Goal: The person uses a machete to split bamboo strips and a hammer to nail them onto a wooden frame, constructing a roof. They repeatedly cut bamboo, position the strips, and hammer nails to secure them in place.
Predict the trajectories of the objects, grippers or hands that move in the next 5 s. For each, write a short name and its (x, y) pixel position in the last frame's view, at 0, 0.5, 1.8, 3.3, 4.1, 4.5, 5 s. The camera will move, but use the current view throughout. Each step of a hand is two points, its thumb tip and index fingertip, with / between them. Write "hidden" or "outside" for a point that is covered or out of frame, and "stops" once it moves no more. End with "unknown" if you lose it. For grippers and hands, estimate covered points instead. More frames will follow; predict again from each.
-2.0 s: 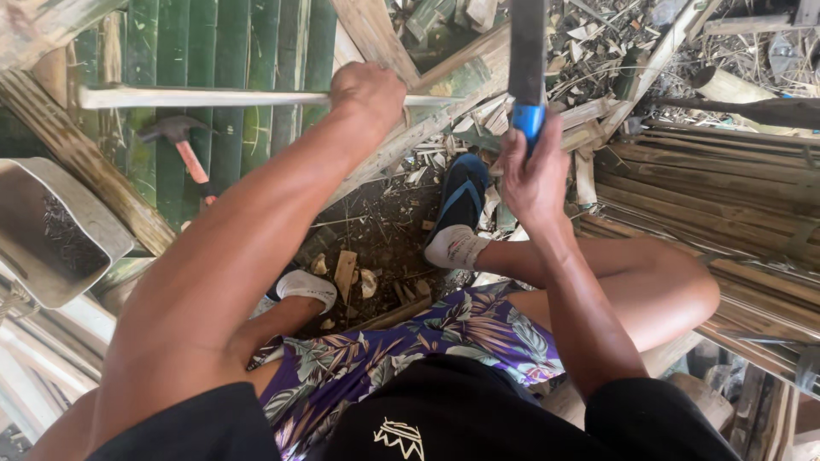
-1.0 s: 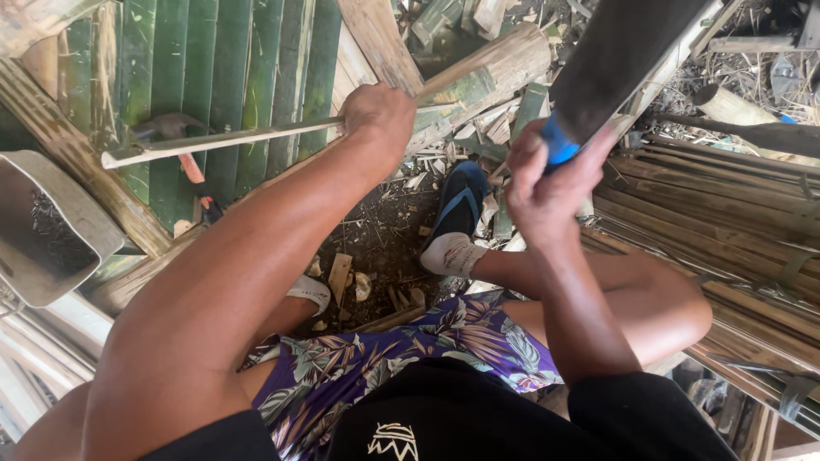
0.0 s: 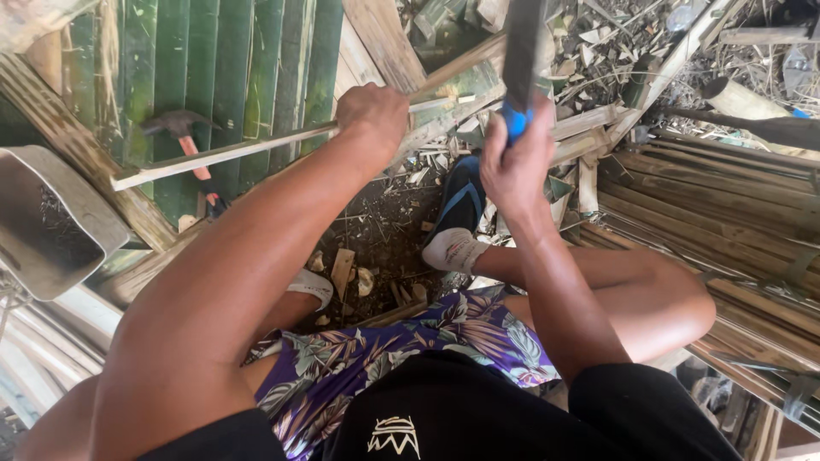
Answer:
machete with blue handle: (520, 70) (460, 82) (444, 89) (446, 85) (524, 47) (655, 82) (498, 94)
green bamboo strip: (292, 138) (338, 124) (357, 126) (349, 120) (354, 141) (444, 74) (480, 92)
left hand: (385, 122)/(382, 118) (345, 152)/(334, 95) (375, 166)/(352, 133) (362, 163)/(347, 135) (348, 97)/(383, 99) (369, 129)/(379, 80) (449, 170)/(433, 143)
right hand: (496, 123)/(512, 112) (463, 144)/(481, 135) (483, 146)/(496, 132) (460, 88)/(482, 74) (553, 98)/(578, 92) (596, 141)/(622, 121) (489, 161)/(508, 143)

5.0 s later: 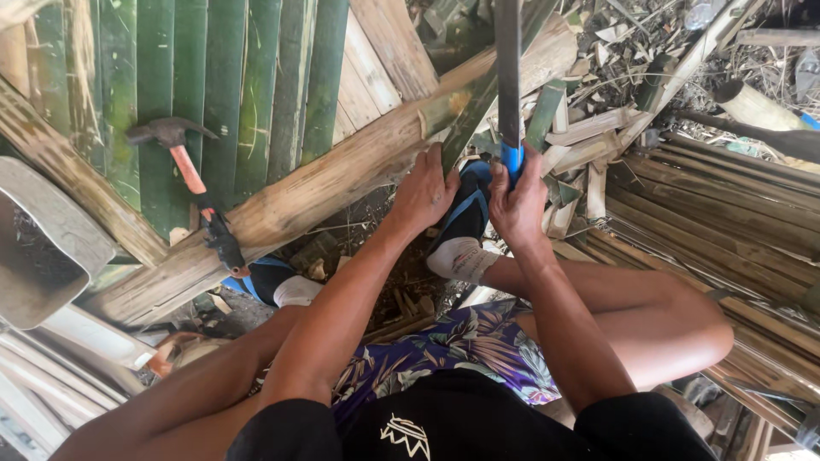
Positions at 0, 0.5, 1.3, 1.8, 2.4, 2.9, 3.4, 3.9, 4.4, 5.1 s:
machete with blue handle: (509, 90) (497, 91) (808, 66) (559, 29) (496, 80) (498, 78) (536, 84) (549, 93) (492, 87) (523, 48)
green bamboo strip: (487, 87) (501, 82) (494, 59) (538, 39) (441, 98) (449, 81) (453, 83) (455, 86) (450, 96) (367, 95)
left hand: (453, 171)/(436, 142) (462, 171)/(443, 140) (451, 175)/(438, 163) (475, 156)/(461, 119) (408, 107)/(414, 86) (420, 113)/(428, 93) (428, 116)/(428, 102) (424, 111)/(425, 109) (418, 108)/(422, 100) (362, 94)/(373, 92)
right hand: (499, 163)/(520, 143) (494, 162)/(508, 149) (615, 126)/(638, 114) (531, 107)/(556, 85) (494, 154)/(510, 150) (499, 136)/(517, 127) (508, 138)/(525, 124) (509, 144)/(525, 134) (494, 146)/(511, 136) (520, 102)/(546, 64)

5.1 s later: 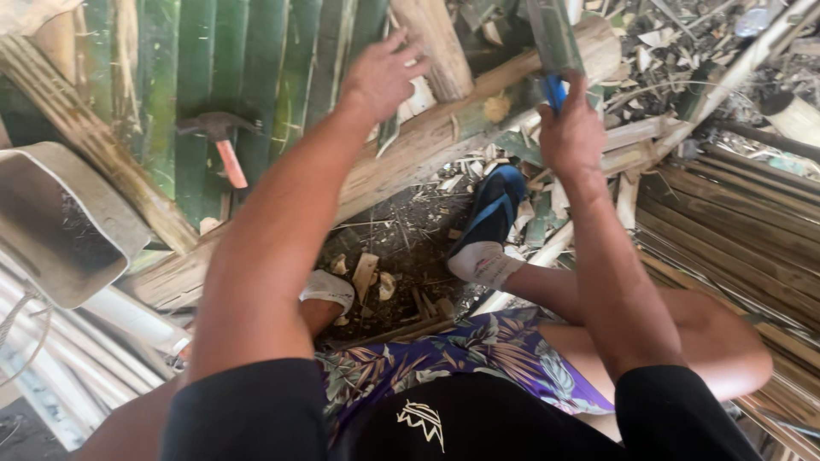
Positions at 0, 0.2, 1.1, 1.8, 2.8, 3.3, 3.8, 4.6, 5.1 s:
machete with blue handle: (548, 54) (533, 53) stops
claw hammer with orange handle: (232, 166) (232, 166) (232, 166) (232, 166) (517, 126) (499, 86) (453, 55) (438, 60) (439, 67)
green bamboo strip: (391, 96) (386, 94) (407, 88) (404, 83) (403, 69) (418, 67) (413, 54) (407, 59) (400, 58)
left hand: (386, 95)/(396, 94) (369, 90)/(406, 75) (121, 231)/(108, 205) (109, 244)/(85, 232) (377, 78)/(385, 73) (428, 33)/(422, 26) (434, 35)/(422, 30) (433, 37)/(395, 5) (411, 52)/(380, 1)
right hand: (542, 108)/(571, 71) (513, 104)/(534, 71) (399, 92)/(427, 40) (368, 111)/(402, 61) (517, 168)/(529, 136) (521, 126)/(526, 75) (490, 94)/(466, 45) (477, 97)/(458, 45) (478, 101)/(458, 58)

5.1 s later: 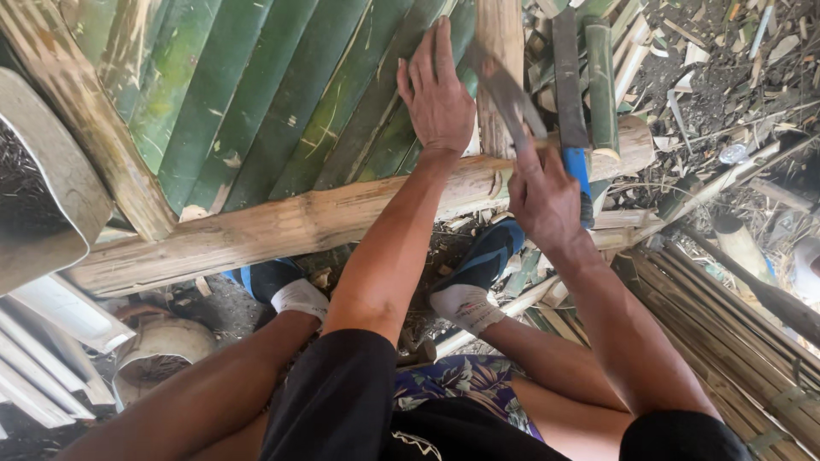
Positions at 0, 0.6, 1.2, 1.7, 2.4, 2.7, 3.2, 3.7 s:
claw hammer with orange handle: (516, 125) (503, 149) (431, 221) (507, 220) (488, 213) (483, 201) (484, 188) (489, 210)
green bamboo strip: (451, 90) (451, 128) (451, 128) (451, 128) (460, 127) (463, 130) (461, 116) (464, 133)
left hand: (455, 80)/(441, 19) (402, 78)/(390, 18) (70, 200)/(55, 178) (77, 118)/(88, 125) (435, 174)/(424, 170) (436, 174)/(427, 173) (431, 168)/(426, 166) (451, 146)/(453, 47)
right hand: (522, 157)/(519, 111) (504, 193)/(517, 145) (439, 269)/(438, 225) (505, 265)/(519, 220) (492, 257)/(493, 219) (485, 249)/(487, 203) (492, 232)/(496, 185) (494, 246)/(502, 199)

